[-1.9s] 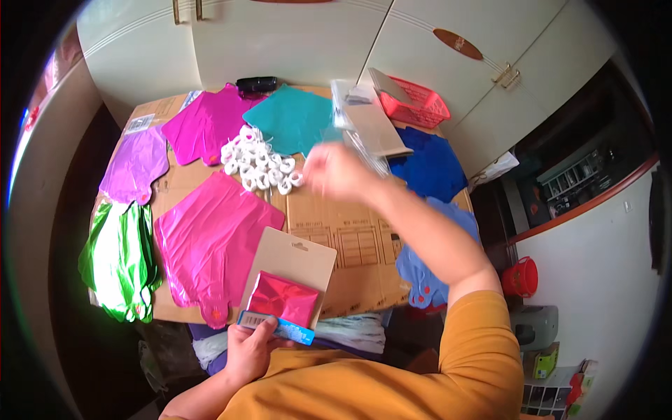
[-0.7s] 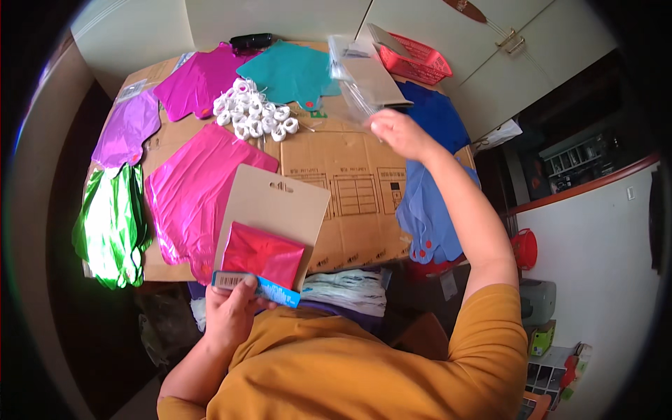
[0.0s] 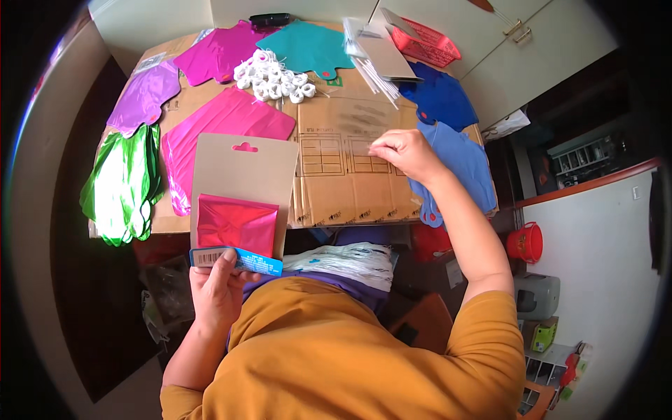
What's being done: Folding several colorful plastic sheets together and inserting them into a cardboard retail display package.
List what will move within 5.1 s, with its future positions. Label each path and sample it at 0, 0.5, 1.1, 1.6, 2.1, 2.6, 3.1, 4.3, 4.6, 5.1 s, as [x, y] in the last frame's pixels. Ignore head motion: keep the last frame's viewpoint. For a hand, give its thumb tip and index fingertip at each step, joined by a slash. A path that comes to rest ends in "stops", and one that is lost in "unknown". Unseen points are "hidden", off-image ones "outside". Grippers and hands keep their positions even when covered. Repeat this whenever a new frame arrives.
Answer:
cardboard display card with folded pink sheets: [243, 205] [242, 194] [319, 215] [377, 261] [337, 261] [350, 241] [344, 236] [330, 221] [326, 220] [328, 214]
clear plastic sleeve: [357, 124] [366, 64] [322, 148] [322, 148] [339, 179] [344, 178] [336, 182] [328, 192] stops
left hand: [226, 252]/[238, 254] [226, 240]/[235, 245] [306, 249]/[313, 252] [291, 232]/[294, 214] [315, 191]/[317, 183] [310, 200]/[314, 193] [305, 223]/[309, 213] [299, 233]/[306, 218] [317, 238]/[325, 234] [304, 227]/[328, 221]
right hand: [376, 152]/[377, 149] [414, 96]/[412, 85] [355, 246]/[340, 236] [393, 279]/[389, 275] [365, 270]/[354, 268] [372, 255]/[366, 251] [355, 255]/[352, 254] [341, 239]/[340, 229] [337, 236]/[338, 231] [350, 256]/[346, 245]

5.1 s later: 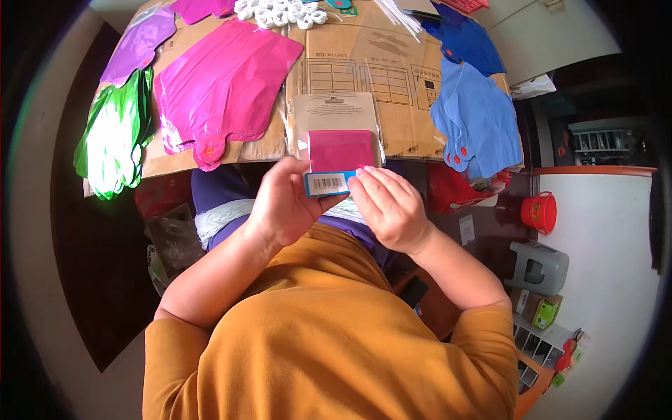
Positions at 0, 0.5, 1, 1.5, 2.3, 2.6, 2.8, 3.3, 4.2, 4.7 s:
cardboard display card with folded pink sheets: [338, 145] [325, 133] [326, 137] [336, 141] [334, 128] [336, 131] [336, 135] stops
clear plastic sleeve: [335, 119] [317, 113] [319, 122] [335, 127] [333, 125] [335, 131] [335, 133] stops
left hand: [309, 159]/[338, 154] [323, 164]/[339, 159] [314, 184]/[328, 175] [312, 180]/[326, 181] [315, 178]/[318, 180] [305, 181]/[289, 185] [344, 122]/[331, 73] [320, 71]/[302, 52] [322, 79]/[319, 84] [328, 85]/[320, 97]
right hand: [361, 194]/[358, 181] [363, 168]/[358, 152] [356, 189]/[351, 173] [366, 174]/[365, 176] [362, 175]/[355, 175] [360, 174]/[352, 175] [352, 175]/[345, 177] [364, 179]/[357, 185] stops

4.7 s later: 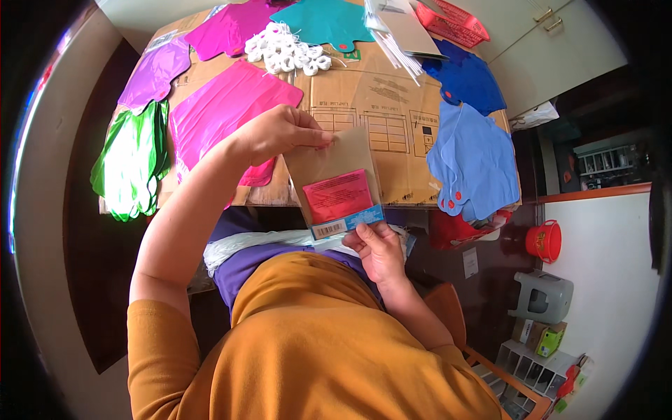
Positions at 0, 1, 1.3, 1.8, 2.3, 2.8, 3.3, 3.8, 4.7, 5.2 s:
cardboard display card with folded pink sheets: [335, 184] [338, 187] [335, 187] [334, 188] [331, 197] [333, 199] [335, 197] [333, 202] [338, 186] [345, 182]
clear plastic sleeve: [335, 186] [338, 189] [335, 190] [334, 190] [331, 199] [333, 201] [335, 199] [333, 203] [338, 189] [345, 183]
left hand: [329, 136]/[322, 146] [321, 133]/[318, 139] [321, 137]/[316, 141] [323, 143]/[321, 143] [325, 142]/[319, 144] [323, 145]/[318, 149] [317, 145]/[311, 148] [312, 155]/[308, 157] [323, 144]/[321, 136] [332, 168]/[337, 161]

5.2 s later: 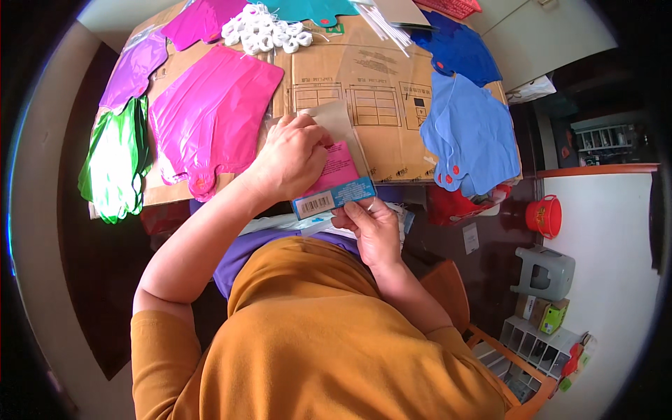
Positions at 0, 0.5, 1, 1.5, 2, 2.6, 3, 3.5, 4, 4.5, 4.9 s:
cardboard display card with folded pink sheets: [334, 160] [321, 140] [313, 124] [312, 121] [312, 130] [314, 117] [314, 118] [314, 123] [316, 120] [327, 126] [329, 127]
clear plastic sleeve: [334, 162] [321, 143] [312, 127] [312, 123] [312, 132] [314, 119] [314, 120] [314, 125] [316, 122] [328, 129] [329, 130]
clear plastic sleeve: [374, 63] [374, 63] [378, 65] outside outside stops
thin white straw: hidden hidden hidden hidden hidden [390, 35] [383, 173] [357, 137] [348, 117] [361, 123] [361, 123]
left hand: [319, 146]/[325, 139] [334, 193]/[343, 151] [321, 173]/[319, 151] [330, 176]/[321, 159] [327, 182]/[320, 159] [322, 175]/[325, 160] [319, 168]/[325, 157] [325, 166]/[330, 155] [325, 170]/[330, 158] [315, 175]/[340, 164] [313, 175]/[340, 165]
right hand: [350, 202]/[347, 204] [353, 185]/[346, 193] [406, 78]/[425, 85] outside outside [414, 47]/[417, 47] [418, 192]/[420, 185] [371, 179]/[374, 173] [365, 153]/[374, 148] [382, 184]/[385, 173] [383, 183]/[387, 182]

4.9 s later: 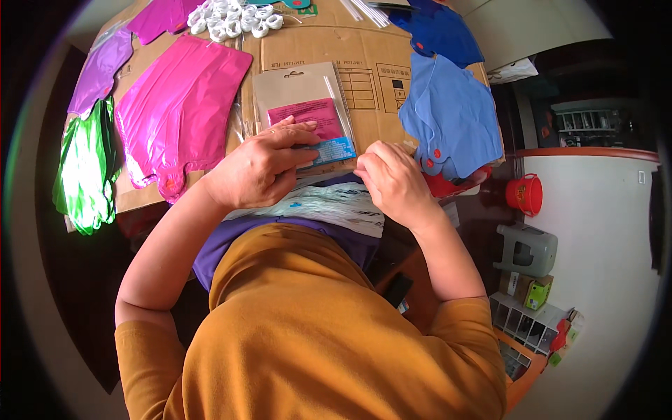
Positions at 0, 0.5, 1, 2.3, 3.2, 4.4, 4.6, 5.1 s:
cardboard display card with folded pink sheets: [302, 114] [304, 116] [302, 119] [315, 146] hidden hidden hidden hidden
clear plastic sleeve: [302, 118] [304, 119] [302, 122] [315, 146] hidden hidden hidden hidden
thin white straw: [337, 108] [337, 108] [337, 108] [352, 139] hidden hidden hidden hidden
pink foil sheet: [181, 108] [181, 108] [181, 108] [181, 108] [181, 108] [174, 94] [210, 39] [286, 72]
left hand: [287, 167]/[316, 154] [287, 166]/[315, 154] [281, 167]/[312, 155] [295, 207]/[313, 187] [170, 193]/[165, 163] [174, 157]/[169, 140] [178, 154]/[167, 121] [165, 154]/[153, 119]
right hand: [361, 171]/[366, 170] [362, 168]/[365, 161] [383, 252]/[386, 251] [355, 181]/[360, 187] [488, 173]/[488, 174] [184, 121]/[183, 112] outside [342, 140]/[319, 120]

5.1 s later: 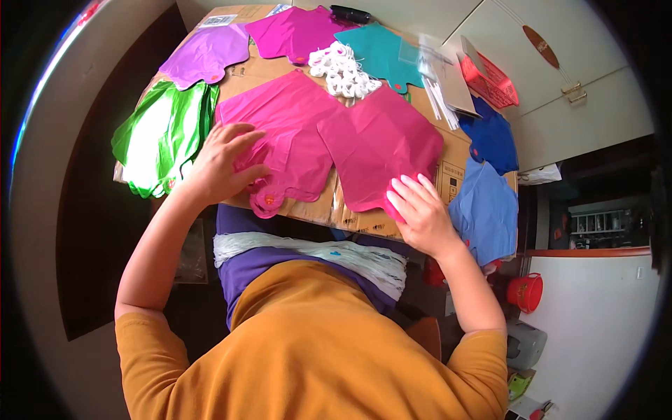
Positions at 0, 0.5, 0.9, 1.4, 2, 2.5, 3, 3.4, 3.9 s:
pink foil sheet: [380, 147] [383, 155] [353, 130] stops
green foil sheet: [163, 134] [163, 134] [164, 134] [167, 121] outside [210, 47] [206, 45] outside [305, 0]
light purple foil sheet: [206, 54] [206, 54] [206, 54] [206, 54] [206, 54] [206, 54] [222, 75] [222, 1] [264, 3]
left hand: [261, 169]/[261, 134] [166, 187]/[167, 162] [167, 194]/[173, 179] [163, 142]/[160, 125] [175, 123]/[171, 106] [221, 78]/[223, 74] [216, 61]/[213, 60] [210, 78]/[206, 70] [289, 68]/[300, 57]
right hand: [403, 214]/[393, 194] [380, 239]/[394, 196] [198, 151]/[198, 144] [179, 145]/[182, 146] outside [230, 52]/[228, 53] [224, 62]/[220, 61] outside [305, 22]/[305, 23]

